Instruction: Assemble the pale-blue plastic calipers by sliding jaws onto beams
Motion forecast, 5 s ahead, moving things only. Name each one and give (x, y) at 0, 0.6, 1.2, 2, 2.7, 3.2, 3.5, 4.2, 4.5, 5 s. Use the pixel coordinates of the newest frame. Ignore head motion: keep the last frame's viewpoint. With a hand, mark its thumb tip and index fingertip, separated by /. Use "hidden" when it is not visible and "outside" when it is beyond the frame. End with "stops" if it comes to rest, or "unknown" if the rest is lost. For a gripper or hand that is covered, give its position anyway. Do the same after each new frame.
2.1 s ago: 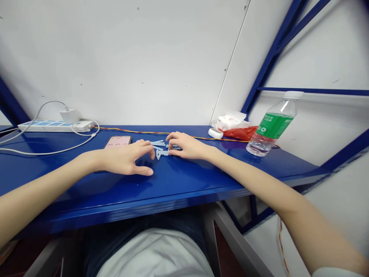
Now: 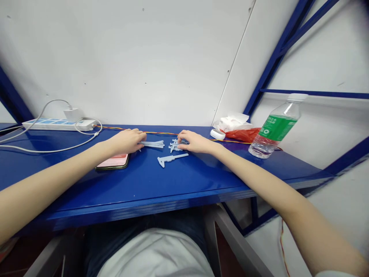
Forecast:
pale-blue caliper beam: hidden (148, 143) (153, 142) (153, 142) (163, 145) (159, 136) (165, 146) (164, 147) (161, 148) (164, 145)
pale-blue caliper sliding jaw: (175, 146) (175, 145) (174, 143) (172, 141) (166, 145) (171, 138) (167, 147) (166, 147) (164, 149) (166, 144)
left hand: (143, 144)/(143, 143) (142, 143)/(140, 145) (147, 145)/(143, 145) (147, 144)/(143, 145) (156, 148)/(149, 148) (147, 143)/(145, 139) (157, 153)/(155, 150) (155, 151)/(151, 152) stops
right hand: (178, 147)/(179, 145) (177, 148)/(178, 147) (177, 145)/(177, 143) (176, 145)/(177, 142) (168, 150)/(168, 145) (172, 142)/(174, 140) (167, 150)/(169, 146) (166, 150)/(168, 147) (165, 151)/(165, 149) (167, 148)/(169, 145)

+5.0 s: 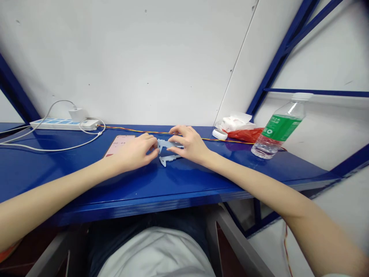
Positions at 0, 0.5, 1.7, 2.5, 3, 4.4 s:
pale-blue caliper beam: (165, 144) (171, 152) (173, 155) stops
pale-blue caliper sliding jaw: (168, 144) (169, 152) stops
pale-blue caliper beam: hidden hidden (151, 141) (152, 139) (153, 138) (164, 142)
pale-blue caliper sliding jaw: hidden hidden (178, 140) (171, 138) (170, 138) (167, 142)
left hand: (155, 148)/(153, 152) (148, 149)/(146, 146) (145, 144)/(142, 143) (145, 139)/(142, 139) (145, 138)/(142, 138) (156, 149)/(151, 148)
right hand: (168, 147)/(170, 144) (170, 155)/(173, 152) (183, 147)/(183, 149) (178, 140)/(178, 138) (177, 139)/(177, 139) (171, 144)/(171, 143)

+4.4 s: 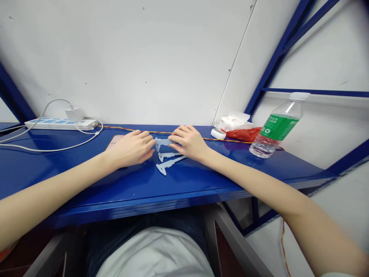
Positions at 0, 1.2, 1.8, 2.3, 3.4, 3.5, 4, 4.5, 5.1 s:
pale-blue caliper beam: (163, 142) (156, 134) (163, 141) (170, 149) (168, 149) (168, 149) (173, 150) stops
pale-blue caliper sliding jaw: (165, 142) (169, 136) (166, 142) (167, 149) (165, 148) (165, 148) (170, 149) stops
left hand: (154, 149)/(149, 148) (140, 136)/(141, 134) (154, 149)/(149, 149) (140, 146)/(139, 148) (142, 145)/(140, 149) (142, 146)/(140, 149) (140, 148)/(140, 150) (138, 148)/(137, 148) (141, 142)/(140, 141)
right hand: (169, 144)/(169, 143) (173, 138)/(174, 136) (168, 144)/(170, 143) (172, 151)/(173, 151) (164, 162)/(164, 153) (163, 162)/(164, 152) (177, 145)/(177, 143) (182, 143)/(186, 139) (179, 140)/(179, 140)

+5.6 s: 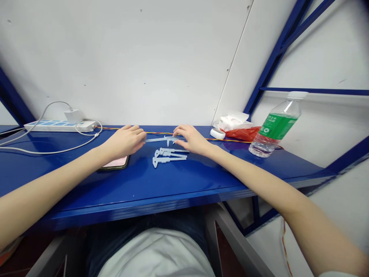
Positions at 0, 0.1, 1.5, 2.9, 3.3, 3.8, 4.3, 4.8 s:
pale-blue caliper beam: (152, 140) (153, 140) (161, 144) (164, 152) (165, 156) stops
pale-blue caliper sliding jaw: (171, 138) (170, 139) (164, 144) (162, 152) (162, 156) stops
left hand: (144, 142)/(142, 142) (145, 142)/(143, 142) (155, 147)/(153, 142) (148, 148)/(148, 147) (142, 147)/(142, 143) (138, 145)/(139, 148) (140, 146)/(141, 146) (144, 140)/(143, 140)
right hand: (175, 141)/(174, 139) (175, 141)/(172, 139) (166, 146)/(167, 144) (165, 154)/(168, 152) (171, 148)/(172, 144) (182, 144)/(182, 145) (181, 145)/(181, 146) (176, 141)/(176, 141)

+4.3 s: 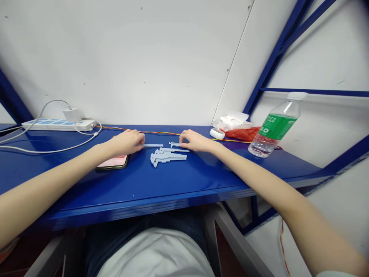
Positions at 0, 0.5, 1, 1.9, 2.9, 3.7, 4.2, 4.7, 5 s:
pale-blue caliper beam: (150, 145) (152, 139) (151, 137) (162, 144) (162, 144) (160, 145) (163, 146) (170, 149) (172, 148)
pale-blue caliper sliding jaw: (175, 144) (171, 139) (170, 137) (165, 144) (165, 144) (163, 146) (165, 147) (168, 148) (168, 148)
left hand: (140, 145)/(140, 146) (144, 140)/(143, 140) (143, 138)/(142, 138) (155, 145)/(151, 144) (154, 147)/(152, 146) (145, 145)/(149, 147) (151, 147)/(148, 152) (145, 146)/(140, 151) (148, 149)/(142, 153)
right hand: (181, 145)/(181, 146) (176, 141)/(176, 140) (176, 138)/(175, 138) (168, 146)/(168, 144) (167, 147)/(168, 144) (164, 148)/(165, 146) (165, 150)/(167, 148) (168, 152)/(169, 150) (167, 153)/(167, 153)

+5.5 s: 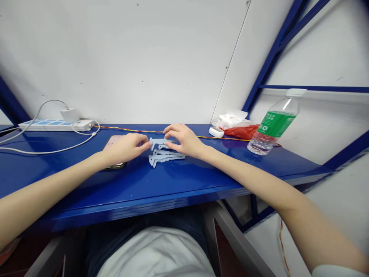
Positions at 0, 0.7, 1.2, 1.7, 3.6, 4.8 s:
pale-blue assembled plastic caliper: (166, 159) (166, 159) (166, 159) (166, 159) (166, 159) (162, 140)
pale-blue caliper beam: (160, 142) (154, 132) (149, 143) hidden (148, 144) hidden
pale-blue caliper sliding jaw: (164, 142) (170, 134) hidden hidden (172, 144) hidden
pale-blue caliper beam: (171, 147) (171, 147) (170, 147) (164, 140) hidden hidden
left hand: (152, 143)/(144, 150) (146, 134)/(141, 140) (140, 139)/(136, 141) (157, 141)/(148, 149) unknown
right hand: (165, 144)/(166, 142) (170, 138)/(170, 137) (168, 148)/(169, 146) (164, 145)/(165, 142) (178, 141)/(178, 140) (166, 144)/(166, 142)

